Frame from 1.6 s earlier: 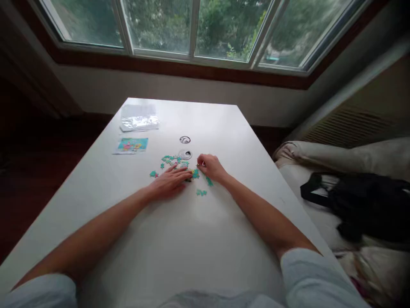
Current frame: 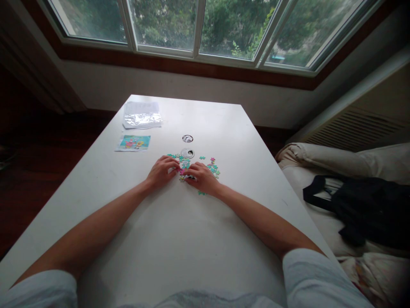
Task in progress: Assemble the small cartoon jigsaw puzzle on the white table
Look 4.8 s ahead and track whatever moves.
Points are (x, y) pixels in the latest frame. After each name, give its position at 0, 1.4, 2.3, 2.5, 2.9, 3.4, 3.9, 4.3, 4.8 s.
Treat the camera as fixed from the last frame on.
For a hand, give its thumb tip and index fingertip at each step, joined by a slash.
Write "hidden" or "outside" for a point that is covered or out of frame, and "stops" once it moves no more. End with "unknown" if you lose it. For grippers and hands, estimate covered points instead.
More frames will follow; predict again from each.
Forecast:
teal puzzle piece: (201, 192) (201, 192) (201, 192) (199, 188) (201, 173) hidden hidden hidden hidden
teal puzzle piece: (206, 193) (206, 193) (206, 193) (206, 193) (206, 193) (203, 179) hidden hidden hidden
left hand: (178, 169)/(180, 170) (180, 179)/(180, 177) (183, 183)/(183, 184) (182, 182)/(186, 181) (181, 182)/(188, 180) (183, 180)/(189, 180) (183, 183)/(190, 182) (184, 185)/(192, 183) (184, 181)/(192, 179)
right hand: (185, 179)/(183, 176) (190, 175)/(187, 177) (202, 188)/(203, 184) (200, 193)/(200, 187) (203, 178)/(203, 177) (204, 181)/(203, 166) (197, 163)/(199, 152) (213, 148)/(208, 146) (210, 153)/(209, 153)

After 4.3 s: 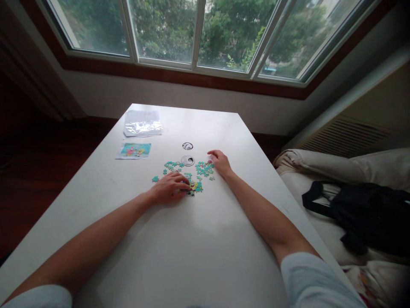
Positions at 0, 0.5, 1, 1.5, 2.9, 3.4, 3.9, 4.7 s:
pink and teal puzzle piece: (210, 162) (211, 162) (209, 161) (210, 161) (190, 173) (190, 174) (186, 180) (185, 181)
left hand: (185, 193)/(194, 191) (186, 189)/(193, 186) (176, 174)/(181, 176) (177, 177)/(183, 177) (177, 178)/(182, 177) (179, 180)/(179, 178) (177, 182)/(183, 182) (180, 184)/(181, 183)
right hand: (213, 155)/(208, 153) (210, 161)/(209, 160) (209, 162)/(206, 161) (209, 162)/(208, 160) (191, 175)/(190, 175) (191, 176)/(190, 176) (189, 181)/(187, 181) (189, 181)/(187, 181)

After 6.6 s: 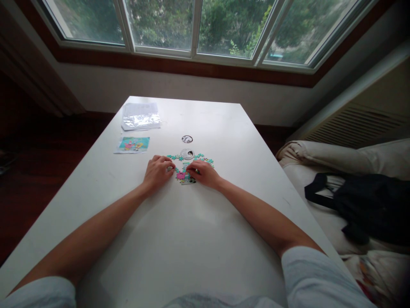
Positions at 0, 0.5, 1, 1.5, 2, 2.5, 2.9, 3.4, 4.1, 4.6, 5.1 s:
partly assembled cartoon jigsaw puzzle: (186, 176) (186, 176) (186, 176) (186, 176) (191, 175) (196, 177) (197, 178) (196, 178) (195, 178) (192, 174) (192, 179)
small multicolored puzzle piece: hidden (173, 170) (175, 169) (183, 169) (192, 162) (190, 162) (189, 166) (189, 168) (189, 170) hidden hidden
left hand: (173, 169)/(175, 168) (171, 171)/(173, 170) (173, 170)/(174, 170) (182, 172)/(180, 173) (184, 182)/(186, 182) (185, 188)/(194, 184) (186, 187)/(193, 186) (186, 187)/(193, 186) (187, 187)/(193, 185) (183, 184)/(190, 182) (184, 186)/(187, 187)
right hand: (189, 171)/(188, 173) (188, 172)/(187, 174) (188, 173)/(187, 174) (186, 171)/(186, 172) (194, 163)/(194, 162) (193, 163)/(191, 163) (192, 167)/(189, 167) (190, 169)/(187, 167) (189, 167)/(189, 168) (195, 162)/(193, 164) (208, 156)/(206, 155)

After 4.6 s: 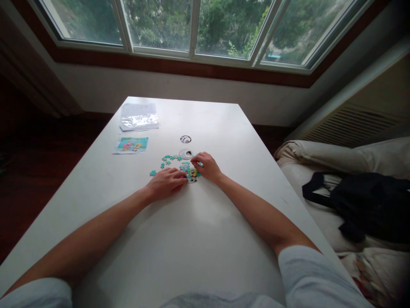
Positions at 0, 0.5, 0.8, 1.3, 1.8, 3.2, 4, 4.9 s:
pink and green puzzle piece: hidden hidden hidden hidden (205, 157) (203, 158) (184, 169) (178, 172)
left hand: (182, 184)/(188, 182) (182, 186)/(185, 187) (182, 186)/(185, 187) (181, 183)/(185, 183) (181, 181)/(184, 181) (177, 174)/(181, 175) (181, 173)/(183, 171) (175, 172)/(179, 170)
right hand: (193, 163)/(192, 164) (207, 156)/(204, 155) (204, 158)/(201, 157) (203, 161)/(199, 159) (206, 159)/(205, 158) (205, 160)/(204, 158) (185, 173)/(187, 169) (187, 176)/(185, 176)

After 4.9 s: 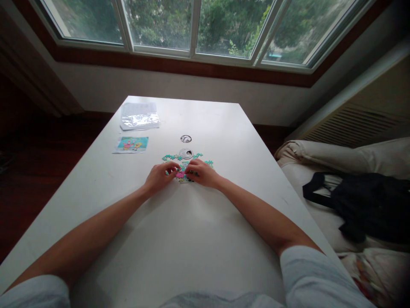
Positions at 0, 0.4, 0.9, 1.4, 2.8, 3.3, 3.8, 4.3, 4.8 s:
left hand: (176, 171)/(179, 169) (178, 173)/(179, 174) (178, 174)/(182, 172) (179, 175)/(179, 175) (178, 178)/(178, 178) stops

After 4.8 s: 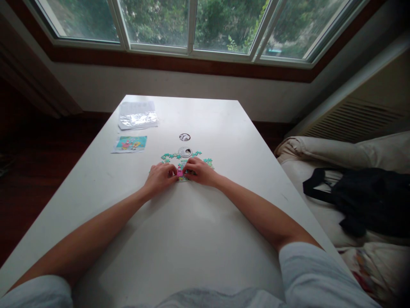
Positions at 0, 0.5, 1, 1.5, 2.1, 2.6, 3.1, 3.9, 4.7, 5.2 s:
left hand: (179, 176)/(176, 177) (178, 176)/(177, 177) (177, 180)/(176, 183) (169, 167)/(169, 157) (173, 162)/(178, 155) (174, 161)/(179, 155) (179, 169)/(184, 163) (170, 160)/(174, 160) (160, 161)/(162, 161) (162, 164)/(161, 163)
right hand: (185, 175)/(183, 174) (184, 175)/(183, 174) (185, 172)/(185, 173) (196, 160)/(192, 159) (197, 161)/(193, 157) (200, 163)/(198, 155) (195, 162)/(192, 150) (204, 165)/(204, 162) (209, 151)/(209, 150) (207, 153)/(205, 153)

